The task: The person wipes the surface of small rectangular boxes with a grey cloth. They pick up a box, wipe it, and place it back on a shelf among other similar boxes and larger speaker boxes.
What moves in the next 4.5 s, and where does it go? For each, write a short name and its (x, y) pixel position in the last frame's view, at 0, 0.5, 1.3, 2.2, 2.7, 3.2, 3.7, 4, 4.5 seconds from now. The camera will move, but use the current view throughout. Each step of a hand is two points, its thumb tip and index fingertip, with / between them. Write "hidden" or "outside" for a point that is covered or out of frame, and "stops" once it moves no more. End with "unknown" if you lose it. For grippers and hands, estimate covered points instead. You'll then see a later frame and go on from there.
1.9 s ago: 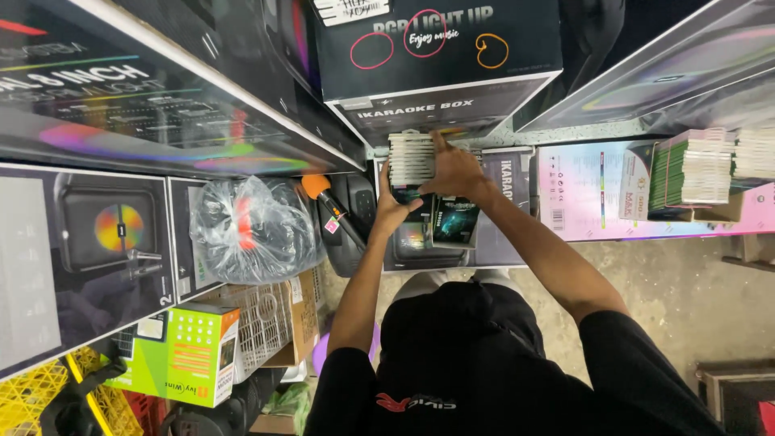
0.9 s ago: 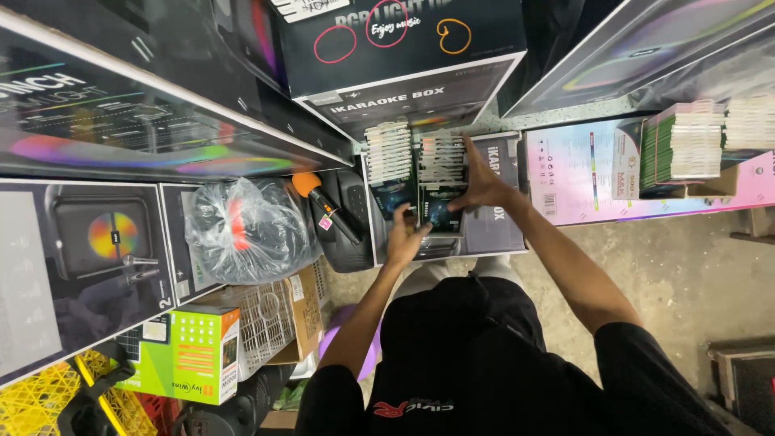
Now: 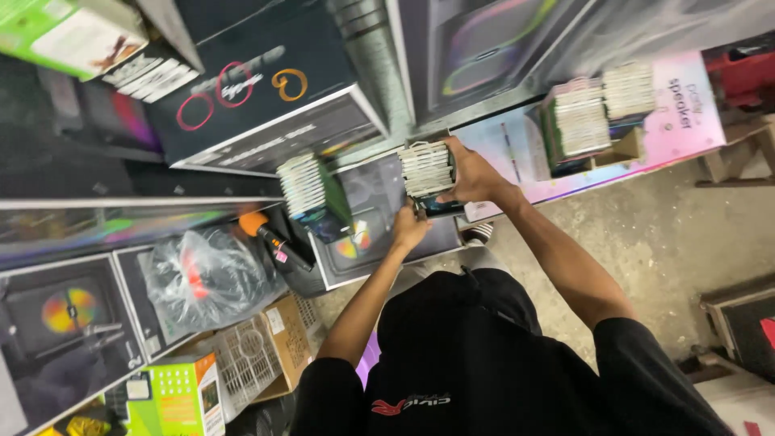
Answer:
second stack of green and black screen protector packs: (427, 171) (540, 124) (527, 113) (324, 235) (323, 231) (324, 230) (326, 226) (330, 229) (326, 224)
white cardboard display box: (436, 207) (538, 168) (518, 146) stops
left hand: (427, 218)/(420, 200) (516, 179)/(505, 161) (521, 169)/(478, 115) (345, 257)/(310, 223) (336, 258)/(292, 225) (338, 251)/(291, 224) (353, 267)/(312, 234) (353, 267)/(305, 228) (346, 258)/(308, 222)
right hand: (438, 201)/(439, 144) (558, 150)/(575, 87) (545, 148)/(545, 74) (336, 265)/(328, 204) (353, 256)/(345, 198) (352, 248)/(345, 209) (348, 246)/(341, 215) (354, 266)/(347, 202) (347, 257)/(338, 195)

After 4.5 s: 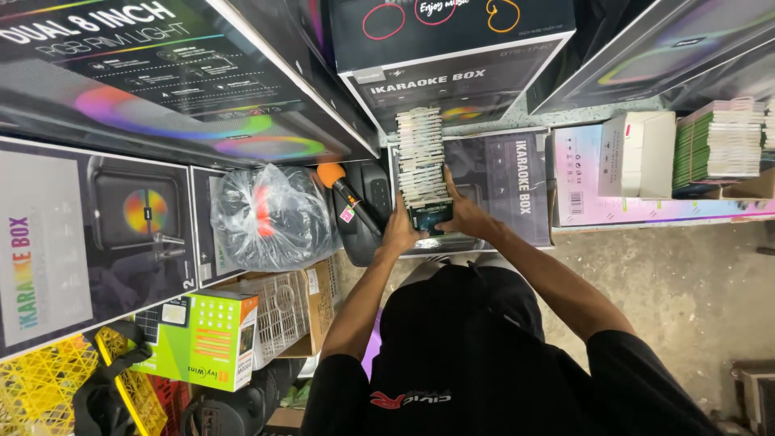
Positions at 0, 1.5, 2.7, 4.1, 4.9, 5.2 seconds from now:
green-edged black screen protector pack: hidden (437, 220) (584, 141) (534, 129) (552, 121) (540, 136)
grey cloth: hidden hidden (636, 110) (568, 131) (601, 117) (564, 156)
left hand: (430, 231)/(401, 185) (417, 218)/(406, 206) (547, 109)/(583, 94) (505, 106)/(518, 80) (530, 98)/(518, 76) (508, 90)/(528, 54)
right hand: (437, 229)/(450, 163) (453, 208)/(457, 193) (617, 149)/(624, 113) (569, 153)/(573, 118) (609, 135)/(609, 96) (562, 184)/(568, 143)

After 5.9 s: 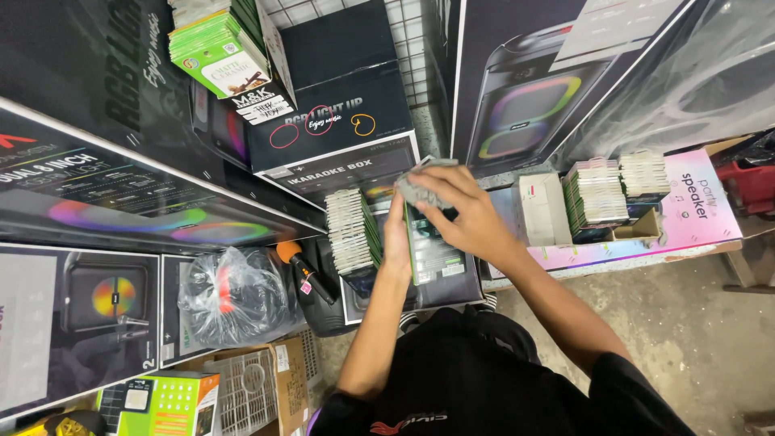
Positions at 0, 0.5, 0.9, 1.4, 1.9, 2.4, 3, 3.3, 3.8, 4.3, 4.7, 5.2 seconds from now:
green-edged black screen protector pack: (432, 230) (421, 212) (445, 210) (529, 192) (563, 177) (562, 164) (531, 184) (528, 178) (526, 180) (511, 185) stops
grey cloth: (420, 188) (428, 204) (457, 214) (572, 170) (612, 148) (607, 140) (572, 166) (558, 161) (565, 163) (495, 203) (397, 255) (373, 286)
left hand: (396, 186)/(422, 179) (382, 180)/(405, 163) (412, 176)/(441, 157) (526, 178)/(511, 149) (562, 180)/(569, 149) (563, 171)/(566, 139) (540, 186)/(542, 161) (532, 181)/(535, 158) (522, 199)/(517, 171) (470, 226)/(474, 208) (373, 275)/(376, 254) (344, 296)/(333, 280)
right hand: (423, 202)/(418, 173) (433, 233)/(421, 208) (453, 229)/(448, 203) (550, 178)/(558, 153) (598, 148)/(605, 139) (598, 142)/(600, 128) (562, 168)/(563, 156) (556, 161)/(554, 151) (559, 166)/(561, 147) (485, 202)/(491, 187) (389, 261)/(386, 245) (369, 294)/(363, 278)

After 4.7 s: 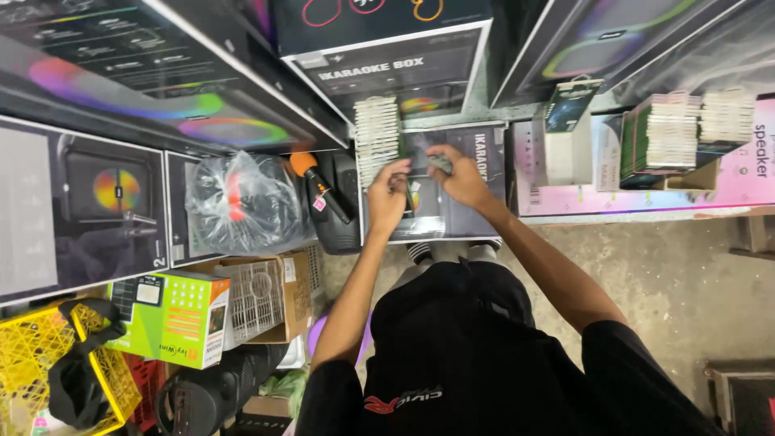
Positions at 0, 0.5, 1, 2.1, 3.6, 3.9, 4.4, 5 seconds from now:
green-edged black screen protector pack: hidden (387, 207) (404, 202) (483, 97) (505, 96) (501, 83) (479, 66) (553, 69)
grey cloth: (438, 163) (407, 195) (422, 177) (498, 65) (522, 71) (564, 29) (520, 107) (567, 101)
left hand: (406, 184)/(414, 160) (371, 203)/(361, 184) (389, 187)/(374, 176) (443, 92)/(480, 77) (466, 70)/(516, 71) (459, 59)/(531, 69) (440, 37)/(507, 16) (549, 109)/(551, 52)
right hand: (429, 169)/(428, 150) (401, 203)/(397, 185) (412, 180)/(415, 167) (506, 103)/(494, 69) (515, 92)/(519, 55) (552, 35)/outside (500, 138)/(502, 104) (575, 85)/(575, 54)

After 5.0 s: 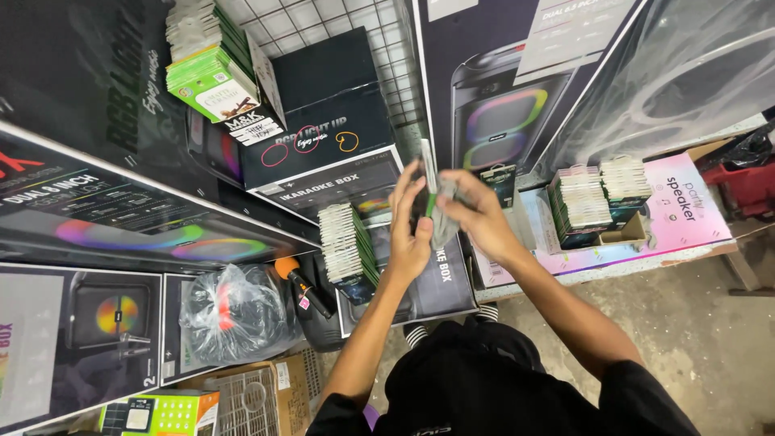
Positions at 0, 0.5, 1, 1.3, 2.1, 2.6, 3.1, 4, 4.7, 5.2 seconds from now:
green-edged black screen protector pack: (430, 188) (489, 184) (512, 180) (511, 177) (502, 189) (495, 196) stops
green-edged black screen protector pack: hidden hidden hidden hidden hidden hidden hidden (351, 302) (366, 303) (378, 285)
grey cloth: (446, 208) (535, 156) (549, 156) (548, 150) (544, 174) (419, 238) (364, 261) (364, 300) (379, 282) (387, 259)
left hand: (422, 219)/(420, 179) (486, 201)/(482, 172) (509, 195)/(505, 172) (508, 186)/(503, 165) (493, 215)/(484, 196) (405, 237)/(408, 238) (358, 262)/(357, 260) (348, 307)/(336, 294) (360, 302)/(340, 284) (360, 273)/(363, 250)
right hand: (445, 198)/(443, 176) (517, 161)/(523, 143) (538, 160)/(540, 146) (538, 154)/(539, 141) (533, 179)/(547, 155) (432, 239)/(435, 223) (384, 280)/(369, 266) (364, 310)/(366, 283) (376, 284)/(384, 269) (385, 261)/(393, 247)

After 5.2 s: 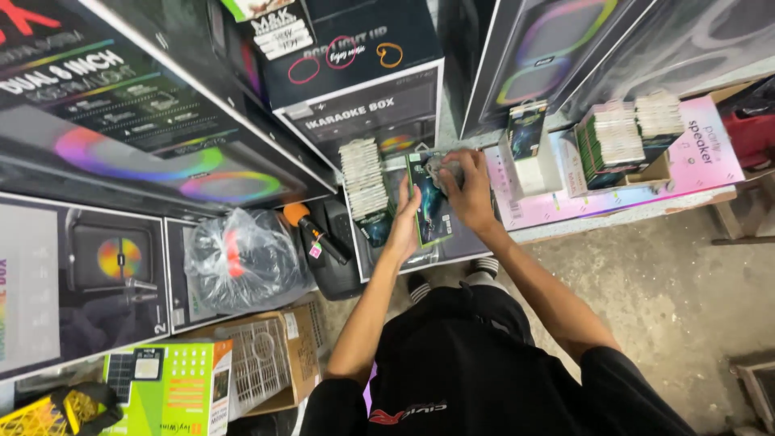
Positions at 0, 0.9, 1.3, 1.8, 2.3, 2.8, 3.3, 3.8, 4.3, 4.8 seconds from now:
green-edged black screen protector pack: (431, 200) (475, 121) (481, 96) (476, 104) (463, 116) (490, 149) (472, 131) (488, 110) (545, 98) (564, 97)
grey cloth: (443, 171) (508, 106) (520, 107) (536, 99) (487, 136) (492, 92) (493, 109) (525, 145) (569, 84) (594, 78)
left hand: (414, 185)/(413, 165) (446, 111)/(462, 90) (454, 91)/(458, 67) (452, 95)/(438, 88) (423, 95)/(475, 97) (459, 113)/(490, 111) (436, 111)/(468, 113) (453, 88)/(498, 89) (546, 77)/(530, 58) (563, 98)/(550, 70)
right hand: (441, 173)/(451, 157) (495, 113)/(501, 92) (508, 115)/(516, 93) (530, 98)/(532, 78) (487, 161)/(478, 141) (493, 109)/(488, 85) (495, 125)/(490, 108) (521, 158)/(513, 144) (556, 88)/(561, 70) (581, 76)/(580, 66)

